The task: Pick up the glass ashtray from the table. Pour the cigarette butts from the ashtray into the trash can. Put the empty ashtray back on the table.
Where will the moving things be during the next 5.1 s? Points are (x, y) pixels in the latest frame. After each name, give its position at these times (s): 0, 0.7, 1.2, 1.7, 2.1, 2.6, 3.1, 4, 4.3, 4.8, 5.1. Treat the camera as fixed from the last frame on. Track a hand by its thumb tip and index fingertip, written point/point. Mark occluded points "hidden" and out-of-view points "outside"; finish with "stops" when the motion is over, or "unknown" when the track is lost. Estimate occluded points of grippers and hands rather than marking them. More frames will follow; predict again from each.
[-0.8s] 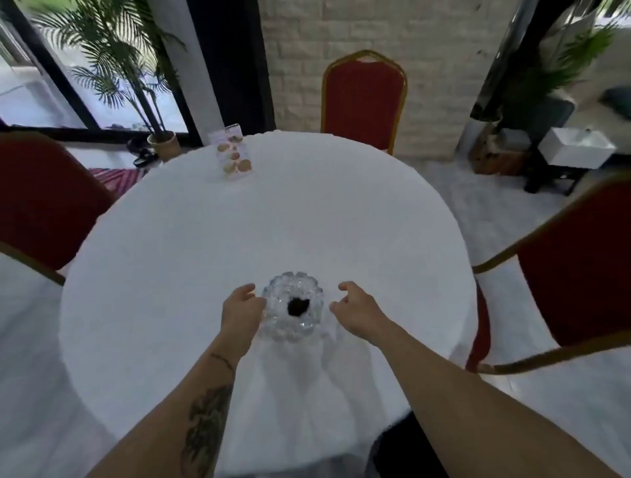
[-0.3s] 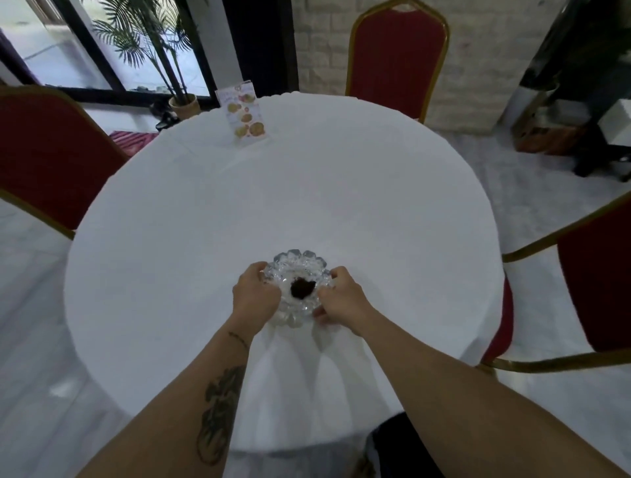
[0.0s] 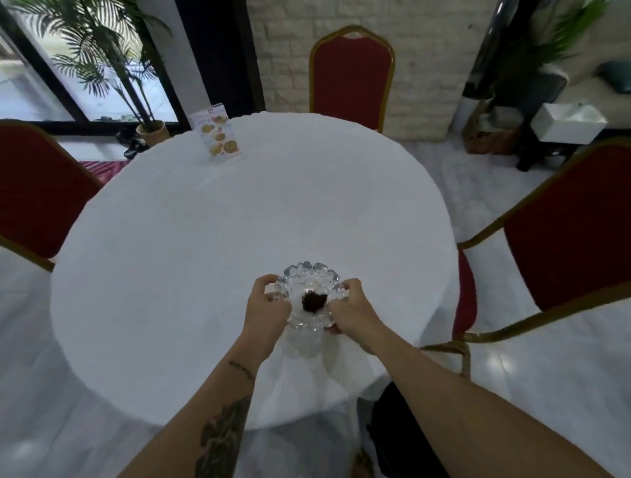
glass ashtray: (311, 296) (457, 433) (454, 462) (437, 454) (434, 435) (432, 423) (424, 428) (422, 426) (423, 429) (423, 429) (428, 430)
left hand: (282, 312)/(282, 282) (423, 432)/(427, 391) (431, 447)/(437, 429) (388, 433)/(386, 411) (385, 427)/(382, 404) (384, 425)/(385, 403) (386, 426)/(386, 402) (413, 410)/(418, 420) (415, 412)/(414, 398) (413, 415)/(414, 398) (418, 410)/(424, 418)
right hand: (330, 305)/(337, 287) (488, 474)/(458, 421) outside/(455, 451) (450, 471)/(443, 452) (442, 451)/(440, 432) (446, 444)/(445, 423) (441, 442)/(437, 426) (425, 434)/(438, 412) (423, 448)/(435, 414) (427, 450)/(435, 414) (422, 437)/(435, 422)

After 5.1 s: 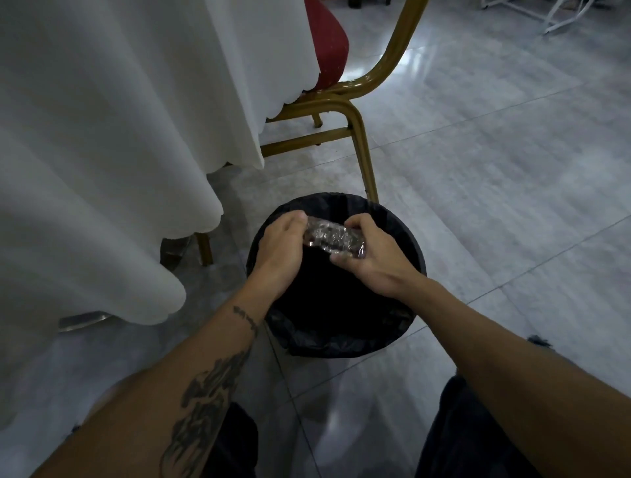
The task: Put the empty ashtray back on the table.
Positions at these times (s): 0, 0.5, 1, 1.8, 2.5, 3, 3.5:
glass ashtray: (333, 238) (332, 239) (343, 186) hidden hidden hidden hidden
left hand: (303, 210)/(320, 221) (295, 234)/(300, 227) (299, 179)/(290, 161) unknown
right hand: (329, 255)/(343, 227) (347, 227)/(344, 228) (390, 171)/(370, 163) unknown

